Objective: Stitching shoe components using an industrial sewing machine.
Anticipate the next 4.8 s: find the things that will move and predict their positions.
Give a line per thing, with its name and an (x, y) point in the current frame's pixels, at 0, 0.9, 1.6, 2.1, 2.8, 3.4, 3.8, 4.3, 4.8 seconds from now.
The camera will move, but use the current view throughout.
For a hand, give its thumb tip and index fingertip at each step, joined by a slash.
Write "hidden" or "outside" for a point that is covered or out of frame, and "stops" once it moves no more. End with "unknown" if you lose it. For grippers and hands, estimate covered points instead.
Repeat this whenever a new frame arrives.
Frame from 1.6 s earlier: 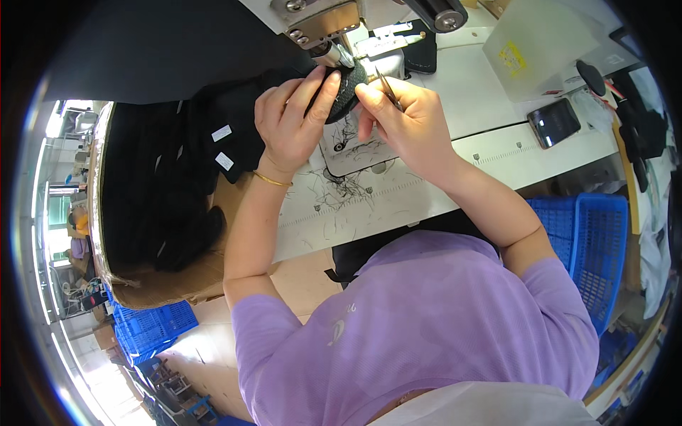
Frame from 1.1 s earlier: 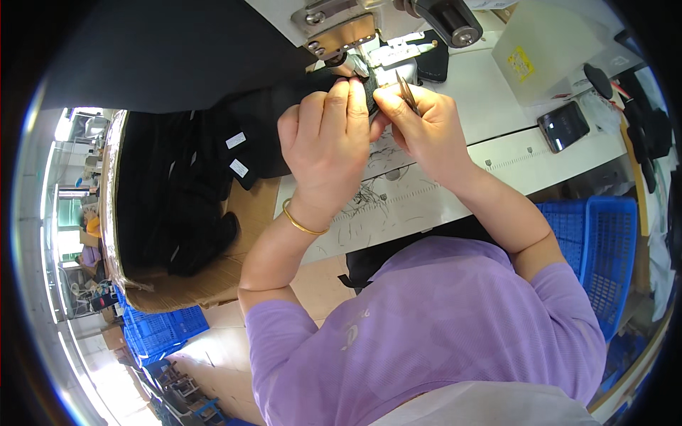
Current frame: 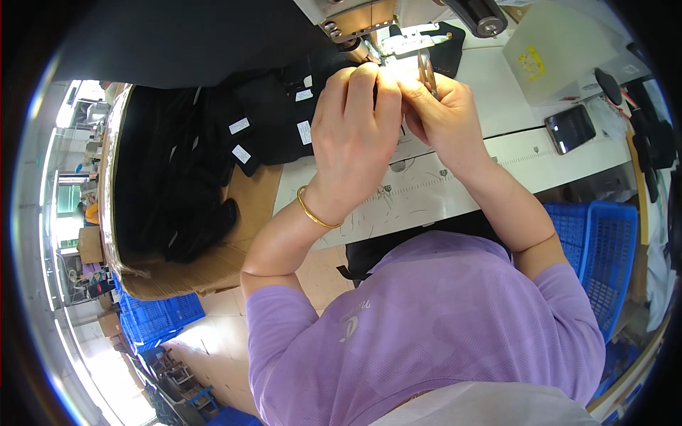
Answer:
metal thread snips: (427, 75) (410, 134) (420, 140) (405, 143) (477, 96) (430, 150) (435, 99) (433, 122) (425, 95)
black padded shoe tongue: (357, 70) (361, 163) (377, 151) (371, 170) (458, 67) hidden hidden hidden hidden
black padded shoe tongue: (305, 106) (305, 106) (305, 106) (305, 106) (312, 114) (358, 126) (363, 102) (362, 103) (356, 92)
left hand: (379, 99)/(384, 79) (344, 140)/(351, 125) (353, 128)/(361, 122) (351, 147)/(366, 136) (306, 144)/(308, 105) (335, 110)/(325, 90) (337, 54)/(342, 43) (365, 120)/(333, 77) (340, 95)/(362, 76)
right hand: (400, 73)/(398, 108) (399, 138)/(405, 130) (417, 145)/(412, 147) (406, 140)/(400, 148) (468, 66)/(466, 76) (402, 150)/(407, 145) (402, 103)/(419, 121) (399, 119)/(413, 143) (394, 95)/(399, 128)

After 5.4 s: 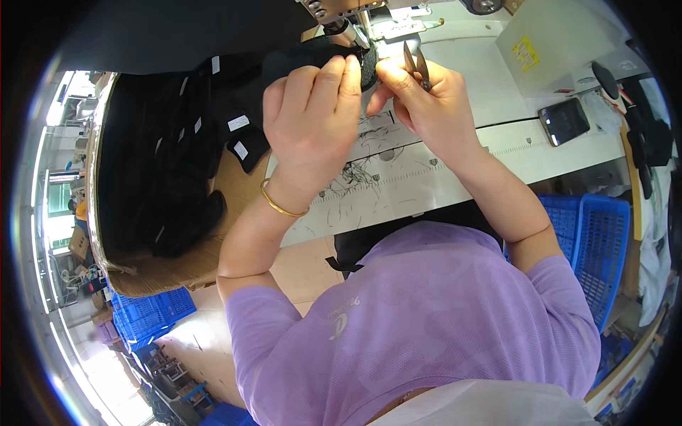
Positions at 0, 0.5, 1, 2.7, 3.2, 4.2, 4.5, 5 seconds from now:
metal thread snips: (417, 66) (421, 65) (424, 63) (415, 144) (418, 148) (428, 127) (429, 98) (419, 107)
black padded shoe tongue: (325, 66) (337, 80) (325, 65) (361, 147) (383, 168) hidden hidden hidden
black padded shoe tongue: hidden hidden (293, 108) (293, 108) (293, 108) (342, 103) (344, 89) (344, 89)
left hand: (346, 89)/(353, 63) (358, 116)/(362, 101) (375, 89)/(375, 74) (345, 124)/(347, 121) (375, 131)/(375, 132) (305, 93)/(309, 64) (327, 44)/(337, 32) (338, 92)/(319, 55)
right hand: (383, 67)/(383, 98) (386, 68)/(388, 101) (392, 59)/(396, 96) (399, 146)/(401, 141) (404, 152)/(404, 157) (397, 123)/(399, 135) (396, 103)/(397, 124) (387, 104)/(398, 134)

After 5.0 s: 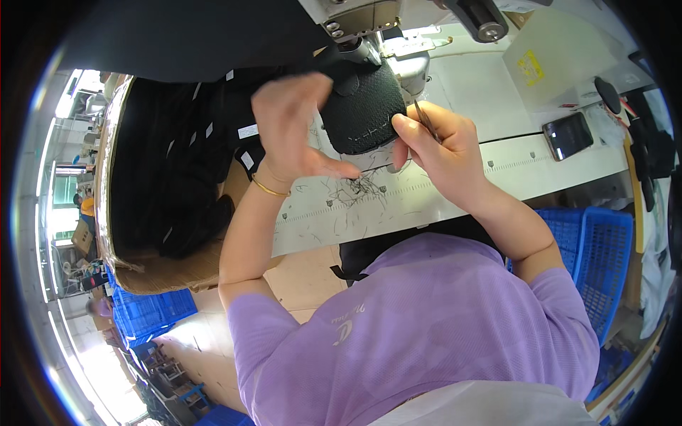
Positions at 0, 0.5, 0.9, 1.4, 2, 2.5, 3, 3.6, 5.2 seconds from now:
metal thread snips: (426, 121) (415, 94) (412, 85) (416, 81) (426, 76) (435, 76) (415, 127) (405, 150) (499, 64)
black padded shoe tongue: (357, 104) (357, 93) (333, 78) (348, 77) (342, 82) (348, 87) (348, 142) (372, 184) (462, 91)
left hand: (350, 105)/(332, 68) (343, 92)/(362, 74) (340, 96)/(361, 71) (355, 105)/(355, 80) (379, 113)/(381, 93) (408, 129)/(415, 110) (337, 117)/(338, 108) (365, 147)/(375, 146) (282, 112)/(268, 78)
right hand: (396, 118)/(405, 148) (387, 91)/(393, 124) (386, 83)/(382, 113) (390, 78)/(384, 109) (401, 77)/(404, 112) (408, 77)/(399, 107) (408, 127)/(403, 132) (401, 161)/(405, 144) (482, 77)/(483, 80)

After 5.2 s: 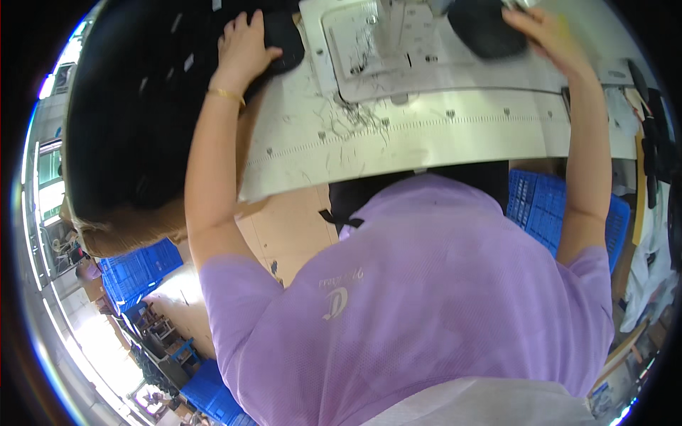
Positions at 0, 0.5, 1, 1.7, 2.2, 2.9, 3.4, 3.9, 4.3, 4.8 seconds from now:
metal thread snips: (524, 15) (448, 77) (462, 47) (460, 42) (460, 33) (451, 5) (450, 3) (460, 4) (461, 3) (438, 61)
black padded shoe tongue: (277, 43) (383, 76) (381, 12) outside outside outside outside outside outside outside
left hand: (273, 42)/(260, 7) (367, 48)/(366, 27) outside outside (364, 21)/(384, 1) (361, 12)/outside (384, 28)/(361, 6) (392, 17)/outside (400, 20)/outside (338, 13)/outside
right hand: (505, 23)/(505, 28) (412, 74)/(411, 73) (428, 34)/(427, 65) (428, 29)/(420, 63) (424, 25)/(415, 51) outside/(405, 27) outside/(401, 21) outside/(420, 29) outside/(415, 26) (425, 43)/(418, 54)

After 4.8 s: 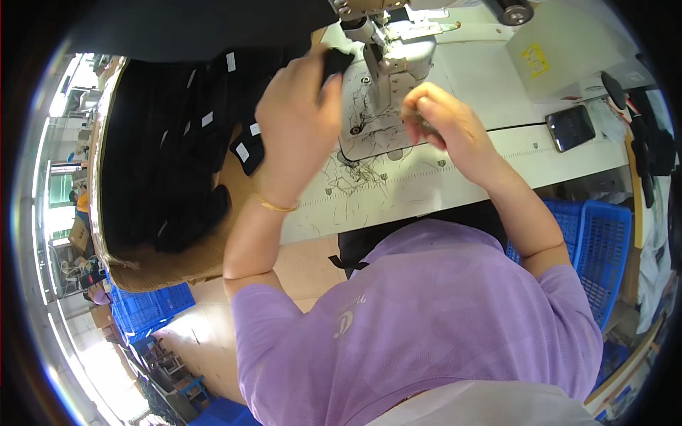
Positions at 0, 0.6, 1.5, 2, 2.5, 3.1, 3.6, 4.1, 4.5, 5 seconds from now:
metal thread snips: (424, 124) (422, 182) (498, 67) (427, 137) (438, 118) (435, 113) (432, 78) (423, 66) (424, 62) (436, 60)
black padded shoe tongue: (332, 64) (374, 150) (471, 89) hidden hidden hidden hidden hidden hidden hidden
black padded shoe tongue: (252, 115) (252, 115) (250, 106) (309, 111) (362, 101) (358, 82) (369, 77) (365, 63) (353, 50) (369, 68)
left hand: (335, 82)/(335, 57) (360, 121)/(368, 111) (290, 109)/(265, 93) (299, 123)/(304, 101) (358, 70)/(358, 41) (317, 29)/(326, 20) (354, 84)/(365, 80) (346, 78)/(365, 57) (379, 83)/(370, 59) (386, 108)/(398, 88)
right hand: (411, 109)/(407, 117) (402, 175)/(414, 152) (472, 77)/(473, 80) (411, 120)/(416, 108) (407, 109)/(413, 114) (402, 96)/(414, 127) (402, 80)/(403, 116) (395, 65)/(388, 92) (398, 63)/(390, 94) (407, 62)/(407, 94)

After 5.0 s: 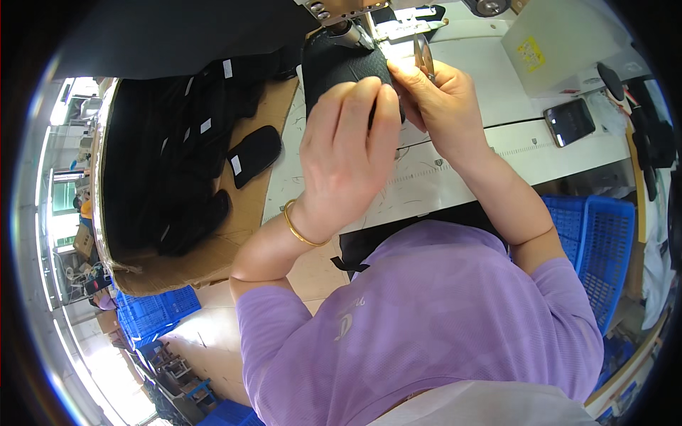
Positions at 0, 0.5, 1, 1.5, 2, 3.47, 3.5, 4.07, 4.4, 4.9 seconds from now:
metal thread snips: (423, 59) (420, 58) (420, 136) (389, 122) (424, 140) (437, 94) (437, 88) (424, 119) (412, 87) (419, 68)
black padded shoe tongue: (343, 72) (338, 52) (344, 61) (364, 162) (365, 137) hidden hidden hidden hidden hidden
black padded shoe tongue: (254, 155) (254, 155) (254, 155) (254, 155) (254, 155) (348, 99) (348, 97) (350, 92) (348, 76) (324, 66)
left hand: (375, 110)/(385, 89) (378, 84)/(373, 63) (339, 82)/(346, 53) (350, 130)/(365, 113) (344, 119)/(353, 111) (321, 65)/(332, 45) (323, 60)/(336, 39) (297, 89)/(289, 71) (342, 87)/(350, 72) (347, 88)/(355, 67)
right hand: (394, 62)/(397, 95) (393, 64)/(389, 93) (400, 111)/(387, 131) (388, 134)/(395, 118) (409, 121)/(399, 134) (400, 90)/(401, 100) (400, 86)/(402, 99) (384, 107)/(396, 135) (382, 80)/(379, 113) (385, 65)/(380, 99)

